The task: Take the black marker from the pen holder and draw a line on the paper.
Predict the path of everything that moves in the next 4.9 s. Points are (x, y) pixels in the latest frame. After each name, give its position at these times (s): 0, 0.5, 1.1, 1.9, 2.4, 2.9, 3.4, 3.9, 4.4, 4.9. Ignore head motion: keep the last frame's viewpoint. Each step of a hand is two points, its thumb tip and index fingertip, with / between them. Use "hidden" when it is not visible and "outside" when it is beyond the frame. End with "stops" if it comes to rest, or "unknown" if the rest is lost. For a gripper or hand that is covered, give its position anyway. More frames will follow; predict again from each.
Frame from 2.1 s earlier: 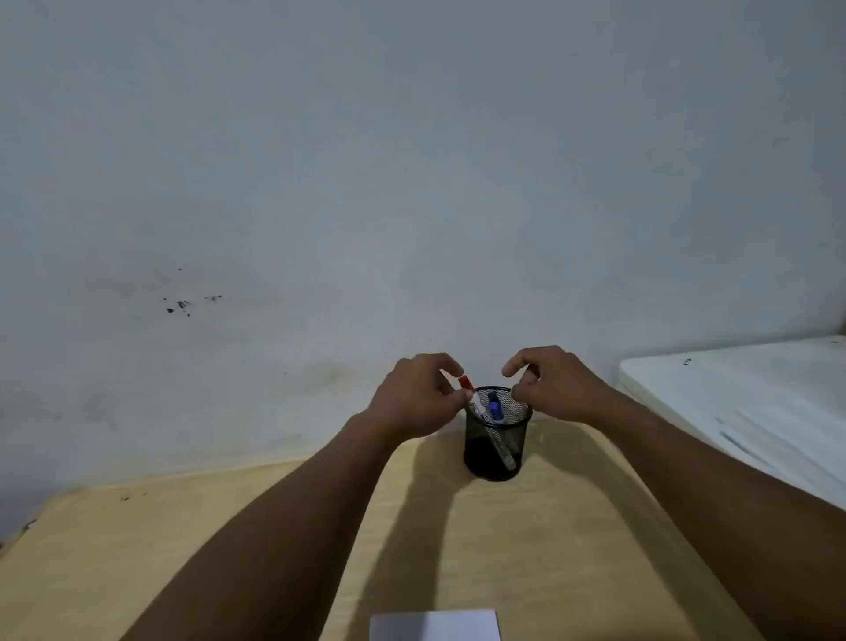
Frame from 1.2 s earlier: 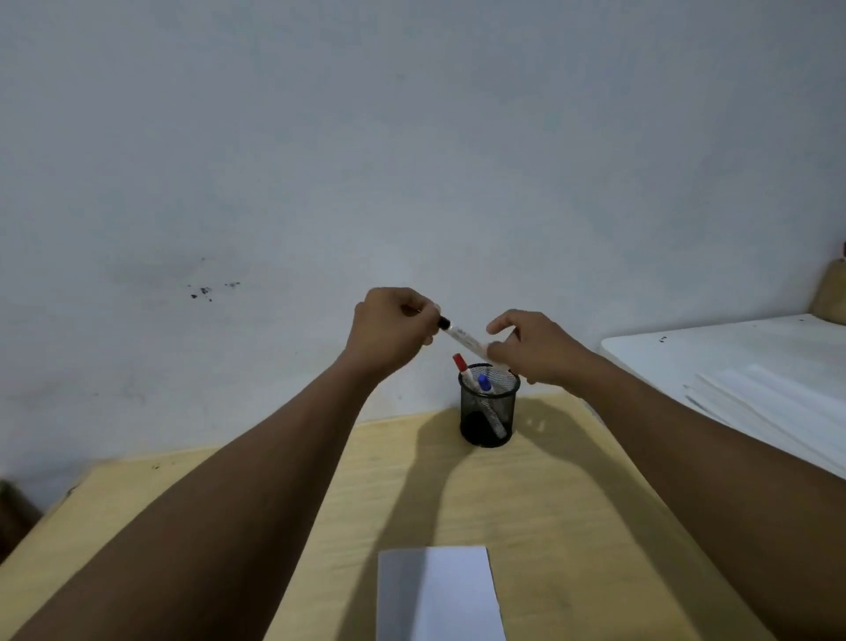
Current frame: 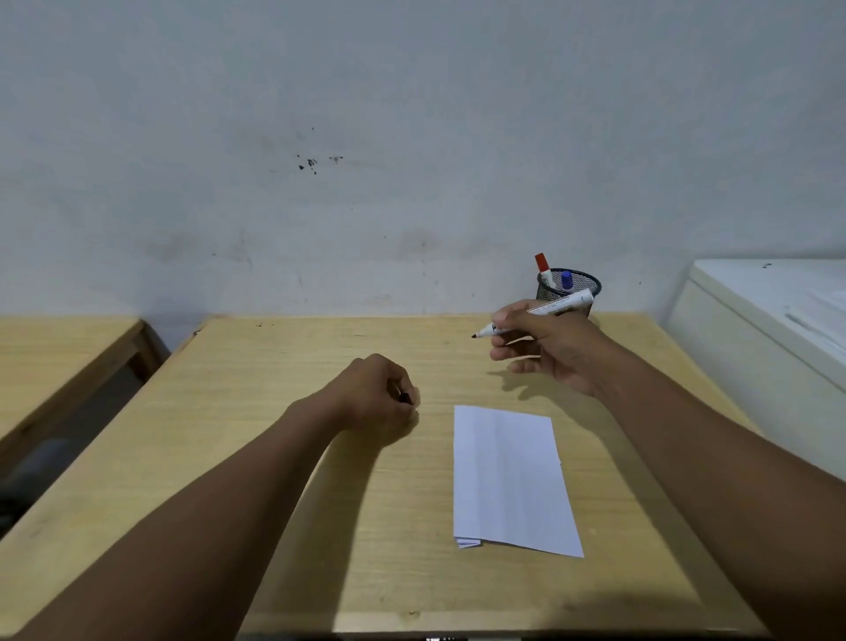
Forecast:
black marker: (535, 313) (538, 316) (523, 336) (494, 390) (485, 396) (503, 385) (535, 314) (554, 260) (550, 262) (559, 249)
black marker cap: (403, 397) hidden hidden hidden hidden hidden hidden (475, 261) (490, 261) (516, 241)
left hand: (410, 410)/(414, 409) (457, 406)/(441, 367) (470, 469)/(451, 416) (468, 493)/(427, 380) (467, 491)/(428, 376) (468, 492)/(429, 374) (417, 395)/(420, 394) (474, 250)/(473, 257) (491, 247)/(490, 258) (517, 229)/(512, 242)
right hand: (493, 320)/(495, 321) (496, 322)/(501, 324) (485, 348)/(486, 353) (454, 394)/(458, 406) (442, 407)/(451, 413) (464, 387)/(466, 399) (510, 313)/(499, 318) (532, 253)/(532, 259) (530, 255)/(531, 256) (614, 233)/(613, 262)

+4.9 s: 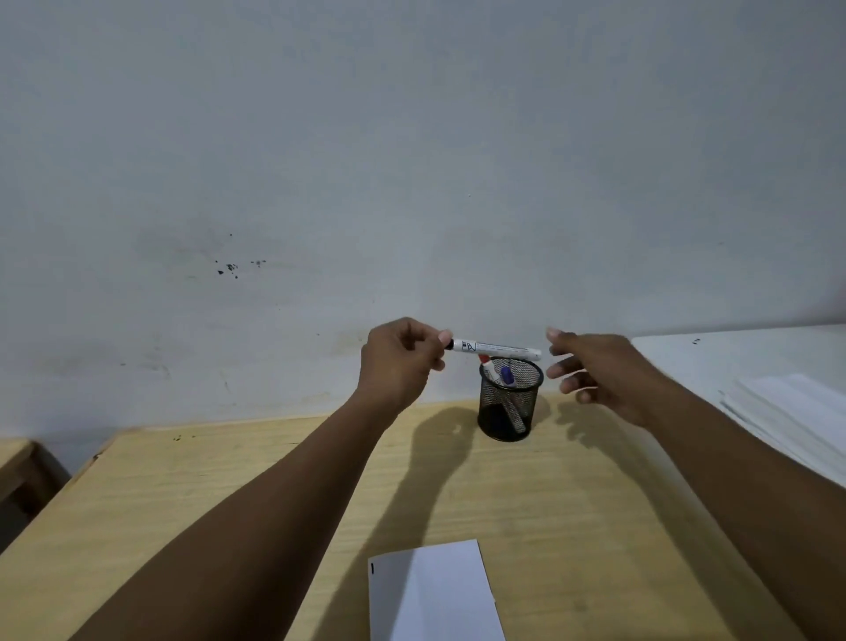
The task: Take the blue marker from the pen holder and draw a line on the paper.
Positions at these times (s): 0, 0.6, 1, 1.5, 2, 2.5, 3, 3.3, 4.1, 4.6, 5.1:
black marker: (493, 349) (517, 393) stops
blue marker: (510, 394) (510, 388) (498, 355) (392, 329) (420, 370) (441, 483) (443, 508) (446, 506) (432, 522) (454, 442) (474, 396)
black marker cap: (448, 344) (527, 374) stops
blue marker cap: (506, 375) (504, 370) (479, 321) (333, 346) (284, 447) (302, 491) (320, 535) (322, 542) (328, 518) (332, 504) (391, 419)
left hand: (447, 333)/(443, 346) (522, 376)/(504, 364) (487, 320)/(478, 328) (328, 334)/(327, 368) (287, 419)/(275, 463) (335, 532)/(305, 546) (349, 539)/(313, 539) (380, 600)/(342, 499) outside/(344, 502) (339, 518)/(330, 519) (388, 417)/(391, 421)
right hand: (544, 332)/(549, 357) (544, 361)/(538, 365) (524, 353)/(514, 342) (389, 325)/(384, 326) (388, 379)/(372, 380) (387, 509)/(392, 515) (398, 525)/(392, 534) (398, 526)/(398, 540) (378, 563)/(394, 565) (418, 450)/(407, 452) (448, 397)/(448, 404)

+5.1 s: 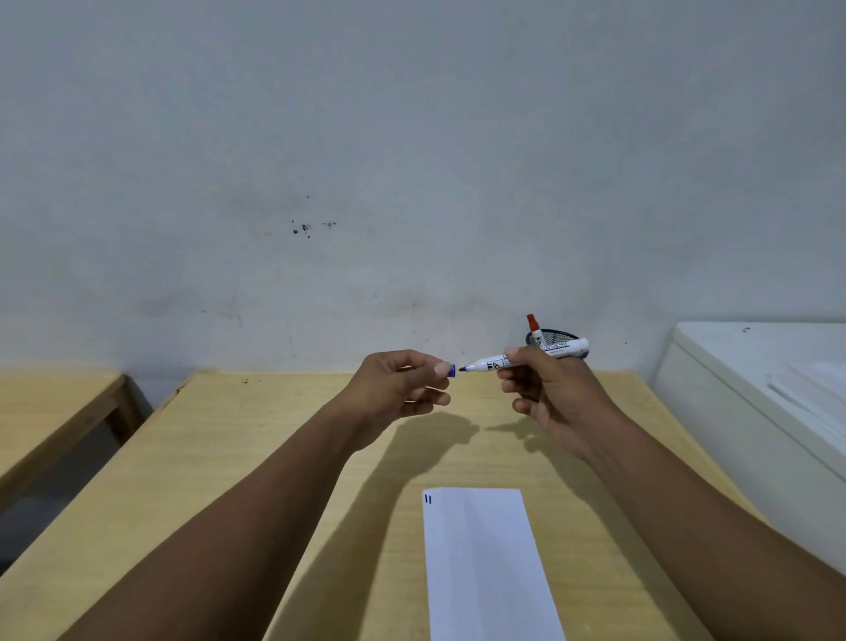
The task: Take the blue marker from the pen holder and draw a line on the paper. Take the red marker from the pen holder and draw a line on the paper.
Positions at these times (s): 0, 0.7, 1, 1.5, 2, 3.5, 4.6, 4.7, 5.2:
blue marker: (526, 357) (514, 337) (537, 316) (550, 363) stops
red marker: (539, 340) (539, 340) (539, 340) (539, 340) (556, 353) (450, 396) (485, 475) (481, 475) (495, 457)
blue marker cap: (449, 370) (468, 337) (500, 302) (548, 343) stops
red marker cap: (533, 321) (533, 321) (533, 321) (534, 327) (536, 332) (397, 402) hidden hidden (391, 477)
left hand: (448, 367)/(449, 372) (467, 333)/(461, 343) (509, 302)/(498, 308) (529, 313)/(541, 307) (541, 338)/(534, 331) (393, 391)/(387, 408) (438, 532)/(406, 473) (439, 532)/(408, 473) (427, 516)/(403, 480)
right hand: (503, 354)/(504, 361) (523, 326)/(524, 354) (592, 304)/(601, 314) (577, 316)/(584, 323) (572, 307)/(565, 310) (432, 380)/(434, 390) (435, 483)/(452, 491) (434, 486)/(452, 494) (443, 462)/(460, 468)

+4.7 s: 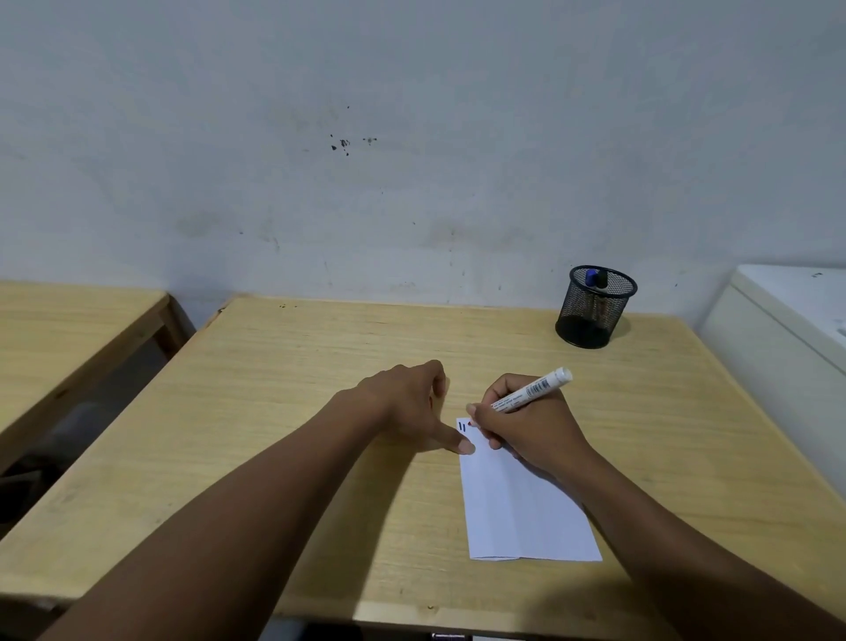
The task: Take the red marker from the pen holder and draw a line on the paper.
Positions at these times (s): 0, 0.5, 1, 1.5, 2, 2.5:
red marker: (522, 397) (536, 379) (598, 251) (642, 213) (622, 216) (648, 220)
red marker cap: hidden (427, 398) (472, 288) (521, 264) (522, 253) hidden
left hand: (474, 450)/(443, 396) (463, 434)/(438, 402) (471, 283)/(469, 299) (512, 261)/(519, 274) (516, 250)/(515, 265) (590, 228)/(576, 235)
right hand: (471, 408)/(487, 417) (481, 386)/(497, 393) (551, 276)/(544, 286) (569, 254)/(558, 264) (558, 250)/(558, 286) (664, 229)/(669, 245)

